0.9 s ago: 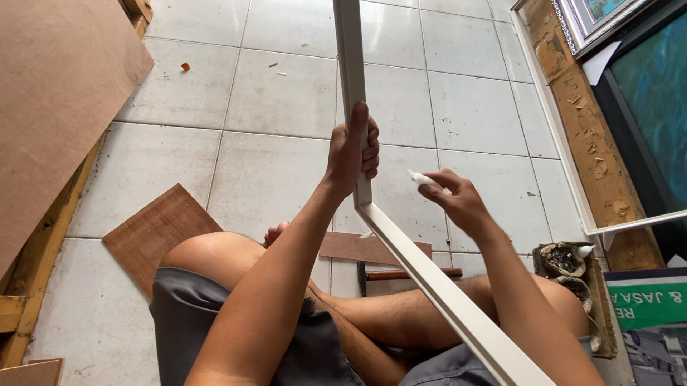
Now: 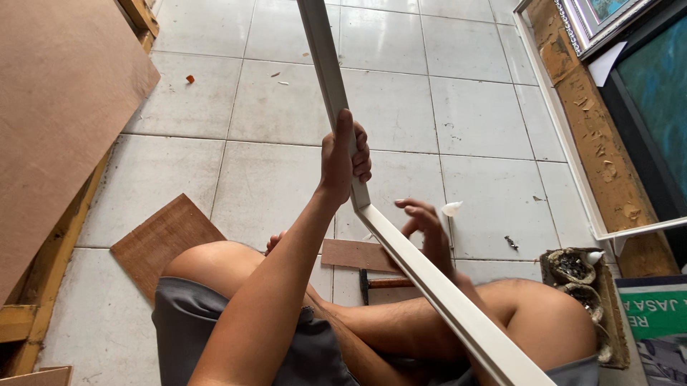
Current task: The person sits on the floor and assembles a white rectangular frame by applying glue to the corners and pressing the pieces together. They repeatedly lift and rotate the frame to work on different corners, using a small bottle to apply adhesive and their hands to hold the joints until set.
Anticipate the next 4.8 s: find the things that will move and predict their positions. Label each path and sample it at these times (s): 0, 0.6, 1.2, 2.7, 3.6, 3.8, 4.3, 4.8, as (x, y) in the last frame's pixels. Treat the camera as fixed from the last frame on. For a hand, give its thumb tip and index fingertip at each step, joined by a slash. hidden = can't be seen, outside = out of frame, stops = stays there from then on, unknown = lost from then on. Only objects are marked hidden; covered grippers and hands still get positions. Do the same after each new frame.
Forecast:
white rectangular frame: (365, 211) (368, 210) (367, 211) (363, 229) (364, 230) (364, 227) (374, 224) (380, 219)
left hand: (342, 108)/(361, 145) (333, 114)/(354, 147) (306, 127)/(331, 157) (304, 155)/(319, 179) (305, 163)/(319, 178) (305, 161)/(318, 175) (316, 161)/(329, 177) (333, 161)/(336, 178)
right hand: (402, 234)/(425, 204) (393, 225)/(409, 219) (403, 186)/(422, 177) (388, 191)/(392, 181) (379, 199)/(376, 196) (381, 220)/(374, 221) (407, 209)/(401, 209) (393, 227)/(380, 211)

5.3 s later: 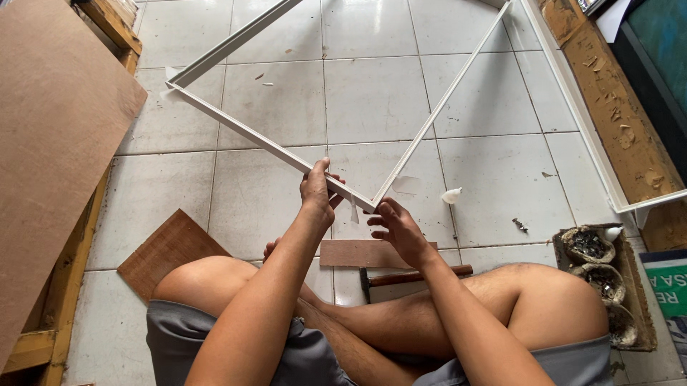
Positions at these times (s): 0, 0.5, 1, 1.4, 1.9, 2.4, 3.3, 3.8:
left hand: (328, 158)/(325, 171) (335, 170)/(335, 179) (338, 176)/(321, 184) (340, 176)/(327, 183) stops
right hand: (380, 204)/(369, 204) (366, 230)/(378, 223) (389, 229)/(381, 214) (389, 209)/(378, 214) (395, 206)/(379, 226) (380, 204)/(389, 206) (383, 203)/(385, 208) (390, 202)/(387, 209)

